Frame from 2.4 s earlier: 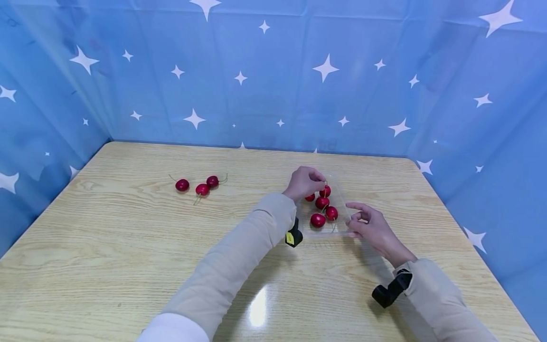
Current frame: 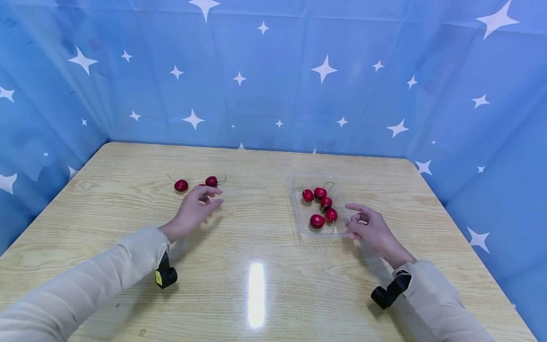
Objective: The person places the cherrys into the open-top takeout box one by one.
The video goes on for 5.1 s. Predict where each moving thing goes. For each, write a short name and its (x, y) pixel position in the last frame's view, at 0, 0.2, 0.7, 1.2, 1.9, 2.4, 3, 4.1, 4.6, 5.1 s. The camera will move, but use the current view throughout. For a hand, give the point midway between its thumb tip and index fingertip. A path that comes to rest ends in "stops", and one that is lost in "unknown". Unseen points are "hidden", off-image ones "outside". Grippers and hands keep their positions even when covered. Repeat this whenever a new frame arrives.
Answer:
red cherry with stem: (202, 190) (202, 190) (202, 190) (202, 190) (205, 193) (205, 196) (213, 205) (259, 195) (286, 206) (311, 212)
left hand: (228, 198) (213, 196) (203, 200) (204, 202) (201, 201) (202, 201) (211, 203) (267, 187) (298, 196) (324, 203)

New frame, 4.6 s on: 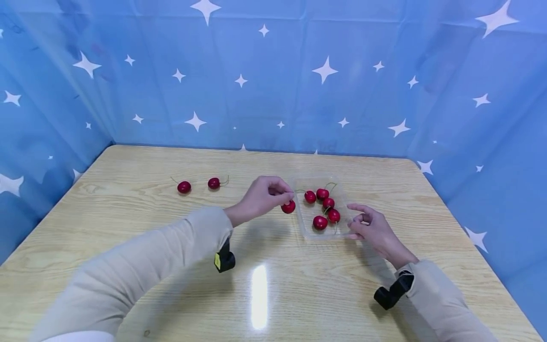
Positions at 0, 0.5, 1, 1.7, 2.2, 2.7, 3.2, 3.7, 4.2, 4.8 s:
red cherry with stem: (288, 206) (314, 212) (312, 204) (320, 208) stops
left hand: (300, 196) (327, 203) (327, 198) (334, 201) (339, 204) (338, 201) (324, 188) (298, 188) (265, 180) (239, 170)

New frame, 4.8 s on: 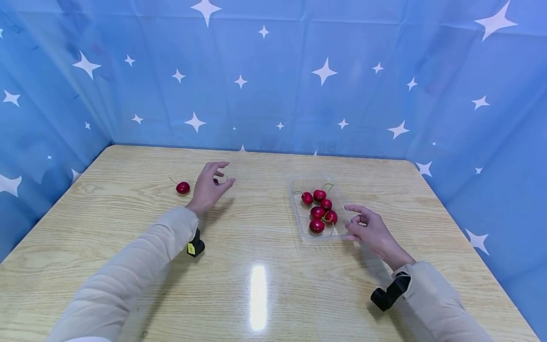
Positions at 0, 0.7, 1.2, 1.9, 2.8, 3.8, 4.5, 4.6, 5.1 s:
dark red cherry with stem: (215, 182) hidden hidden hidden hidden (244, 199) (264, 212) (266, 214) (281, 208)
left hand: (238, 171) (237, 170) (238, 176) (236, 181) (240, 180) (256, 185) (271, 199) (274, 200) (289, 195)

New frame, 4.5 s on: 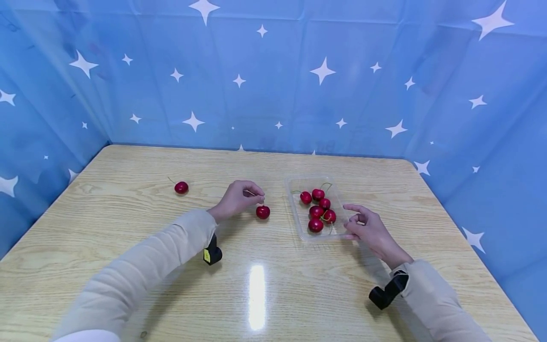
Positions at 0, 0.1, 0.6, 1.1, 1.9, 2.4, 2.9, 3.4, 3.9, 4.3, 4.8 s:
dark red cherry with stem: (262, 212) (265, 214) (280, 208) (291, 188) (305, 193) (308, 206) (307, 213) stops
left hand: (270, 198) (273, 199) (288, 194) (301, 176) (315, 184) (322, 200) (321, 205) (320, 205) (324, 200) (319, 192) (284, 189)

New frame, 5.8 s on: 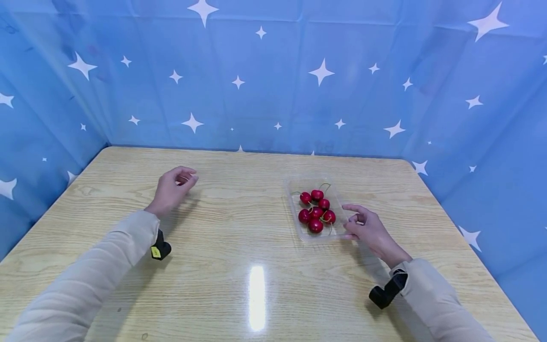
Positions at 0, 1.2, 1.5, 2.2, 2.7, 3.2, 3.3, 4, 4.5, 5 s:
dark red cherry with stem: (181, 189) (181, 189) (181, 189) (181, 189) (183, 189) (190, 192) (191, 193) (231, 196) (259, 214) (275, 206)
left hand: (204, 176) (180, 177) (179, 179) (177, 181) (179, 181) (190, 180) (194, 178) (237, 188) (268, 204) (286, 198)

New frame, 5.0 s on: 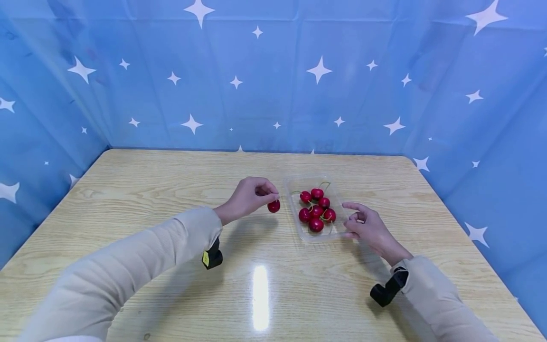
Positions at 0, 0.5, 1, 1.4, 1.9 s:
dark red cherry with stem: (273, 205) (292, 192) (304, 193) (312, 195) hidden
left hand: (285, 197) (303, 183) (316, 183) (327, 186) unknown

